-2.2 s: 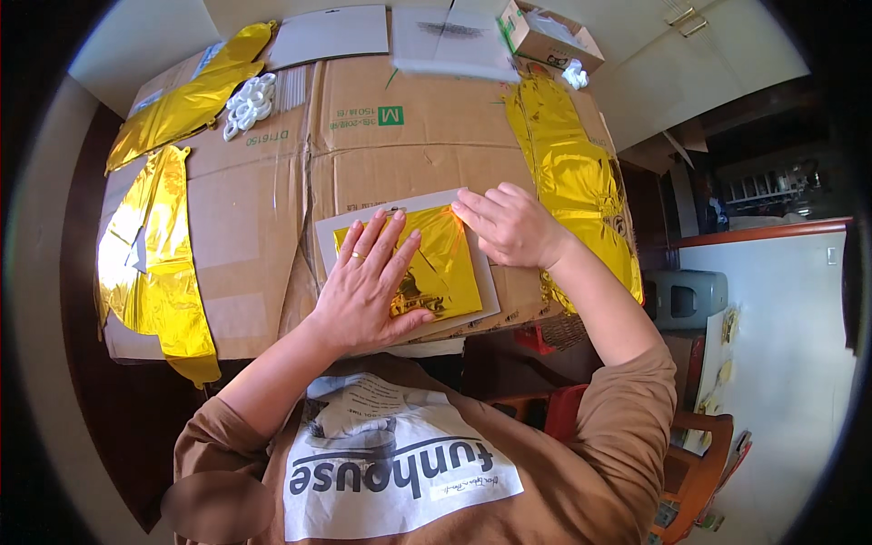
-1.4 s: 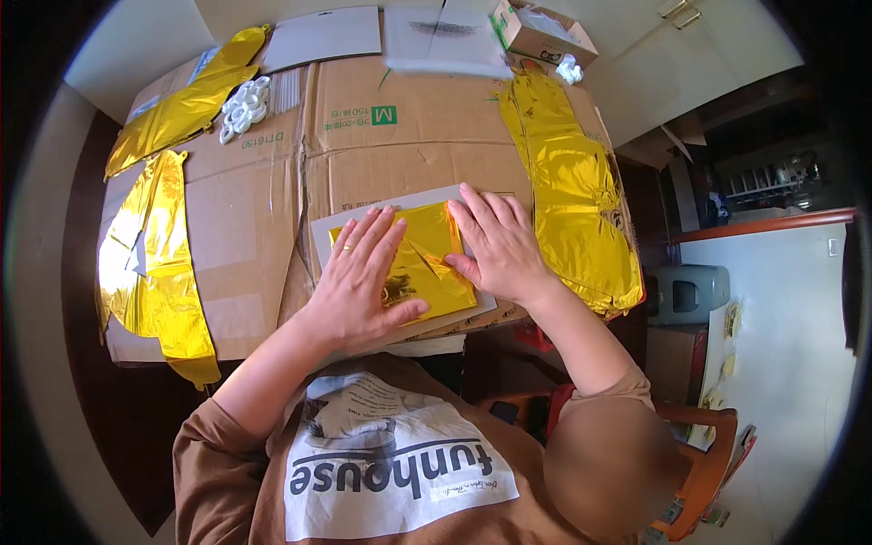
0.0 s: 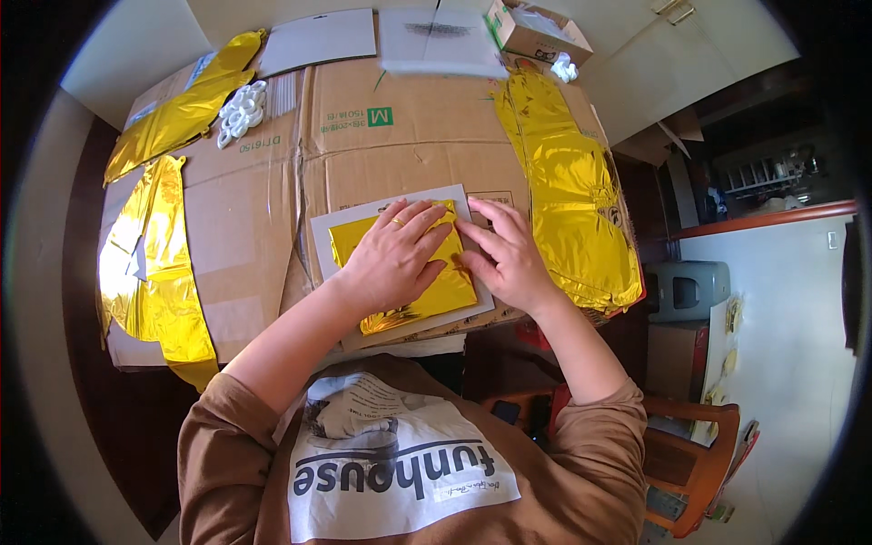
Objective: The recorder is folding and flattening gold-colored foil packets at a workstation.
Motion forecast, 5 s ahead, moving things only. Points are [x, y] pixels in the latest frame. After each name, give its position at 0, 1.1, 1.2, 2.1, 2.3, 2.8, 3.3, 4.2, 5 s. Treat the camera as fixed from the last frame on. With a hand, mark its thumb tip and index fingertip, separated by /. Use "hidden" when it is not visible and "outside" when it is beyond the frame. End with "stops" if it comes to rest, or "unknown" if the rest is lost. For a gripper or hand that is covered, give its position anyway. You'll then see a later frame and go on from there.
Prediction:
right hand: [465, 254]/[462, 224] [478, 236]/[460, 221] [479, 235]/[460, 220] [458, 239]/[468, 240] [458, 237]/[466, 238] [477, 235]/[462, 219] [477, 243]/[459, 224] [479, 236]/[463, 224] [475, 225]/[463, 215]

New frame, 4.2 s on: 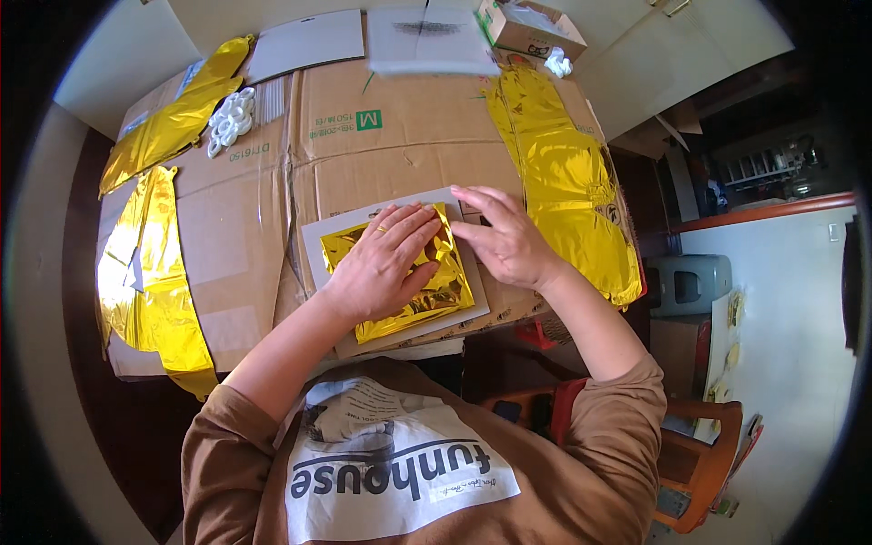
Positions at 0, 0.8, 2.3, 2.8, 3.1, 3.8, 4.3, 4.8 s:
left hand: [430, 266]/[437, 221] [431, 264]/[438, 220] [430, 264]/[436, 228] [431, 265]/[435, 228] [433, 267]/[439, 229] [430, 270]/[438, 228] [432, 272]/[439, 233] [428, 273]/[432, 239]
right hand: [473, 239]/[456, 227] [468, 227]/[455, 218] [449, 214]/[451, 207] [446, 212]/[451, 204] [451, 213]/[454, 204] [459, 223]/[448, 213] [449, 247]/[448, 199] [445, 267]/[451, 203]

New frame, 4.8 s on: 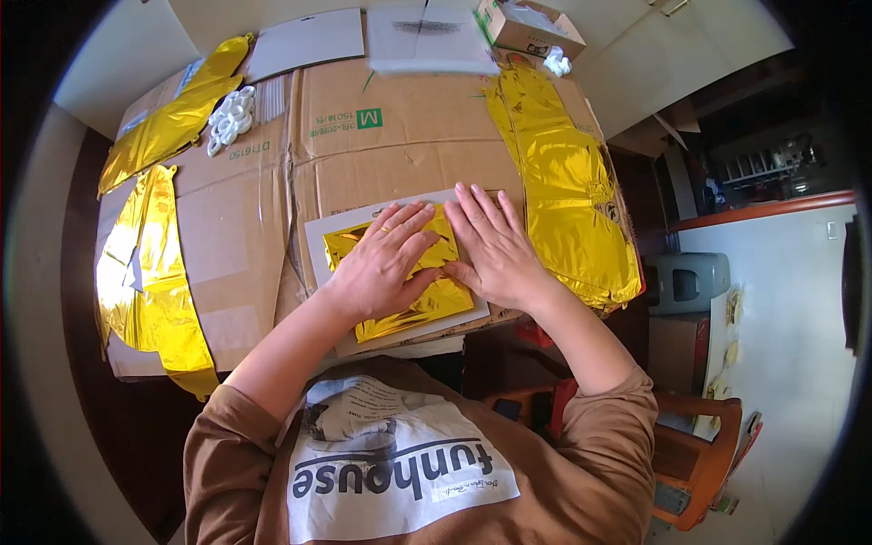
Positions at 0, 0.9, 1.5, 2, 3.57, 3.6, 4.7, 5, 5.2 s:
folded gold foil packet: [399, 270] [399, 269] [399, 275] [400, 275] [403, 273] [403, 273] [394, 268] [388, 256] [384, 247]
left hand: [430, 270]/[433, 237] [432, 271]/[439, 212] [408, 253]/[414, 190] [376, 305]/[363, 229] [333, 239]/[338, 229] [333, 239]/[338, 228] [350, 324]/[361, 302] [346, 301]/[356, 285] [335, 288]/[338, 272]
right hand: [447, 265]/[452, 201] [425, 282]/[448, 206] [407, 285]/[434, 211] [414, 289]/[439, 212] [415, 280]/[431, 209] [415, 279]/[431, 209] [429, 316]/[405, 287] [426, 300]/[399, 270] [432, 280]/[405, 257]

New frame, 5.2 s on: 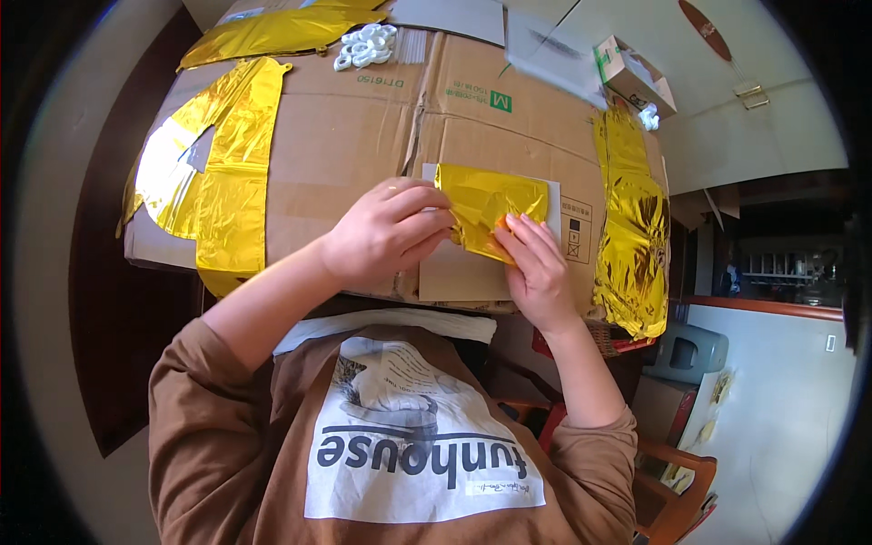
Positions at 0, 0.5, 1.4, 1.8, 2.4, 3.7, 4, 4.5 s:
folded gold foil packet: [490, 214] [491, 206] [493, 203] [492, 211] [490, 222] [483, 265] [480, 239] [483, 242]
grey backing card with hang slot: [489, 236] [489, 236] [489, 236] [489, 236] [489, 236] [482, 264] [482, 241] [482, 242]
left hand: [437, 233]/[451, 219] [436, 242]/[445, 194] [448, 209]/[447, 183] [434, 206]/[436, 192] [445, 222]/[451, 176] [463, 283]/[477, 207] [460, 257]/[473, 183] [464, 261]/[477, 185]
right hand: [512, 260]/[500, 231] [527, 233]/[521, 211] [529, 229]/[521, 204] [508, 255]/[498, 221] [510, 238]/[516, 202] [550, 255]/[549, 227] [552, 229]/[551, 194] [500, 248]/[529, 197]

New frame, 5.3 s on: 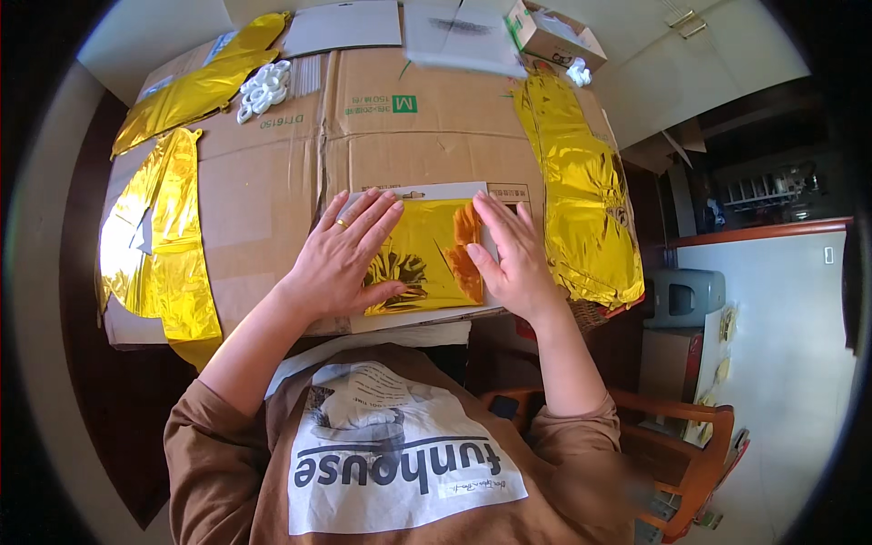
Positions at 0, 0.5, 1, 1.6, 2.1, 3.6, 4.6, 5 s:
left hand: [401, 285]/[396, 202] [372, 276]/[362, 182] [370, 291]/[365, 197] [349, 209]/[369, 188] [355, 220]/[369, 196] [350, 220]/[347, 211] [341, 215]/[342, 199] [358, 244]/[363, 198]
right hand: [472, 246]/[477, 201] [504, 203]/[500, 190] [428, 259]/[434, 201] [455, 221]/[450, 200] [451, 242]/[445, 205] [410, 258]/[406, 207] [381, 265]/[366, 218] [381, 265]/[371, 210]

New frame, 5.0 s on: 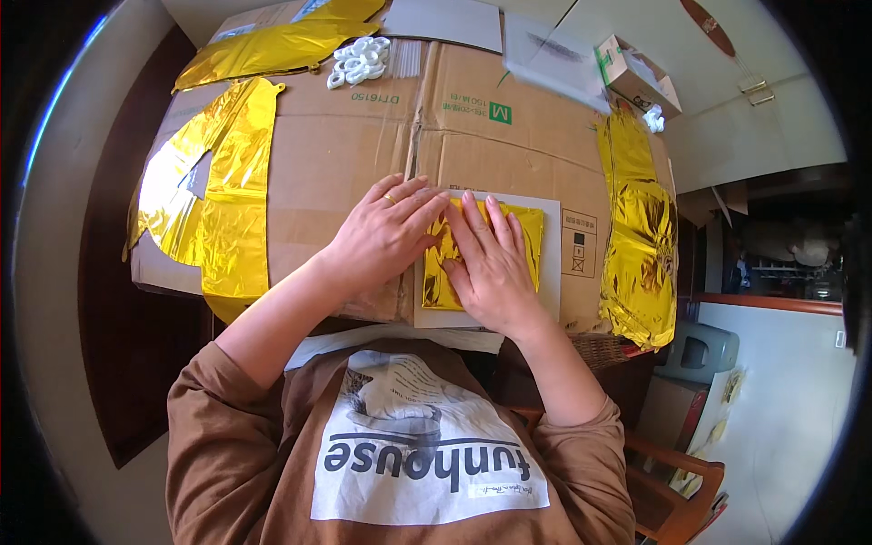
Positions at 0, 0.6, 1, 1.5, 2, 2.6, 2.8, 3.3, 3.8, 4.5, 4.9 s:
left hand: [431, 239]/[448, 195] [417, 238]/[439, 186] [414, 250]/[434, 190] [421, 208]/[433, 185] [423, 211]/[418, 198] [424, 210]/[416, 201] [424, 209]/[418, 198] [423, 206]/[427, 197] [418, 224]/[430, 210] [413, 210]/[430, 197] [407, 230]/[421, 218]

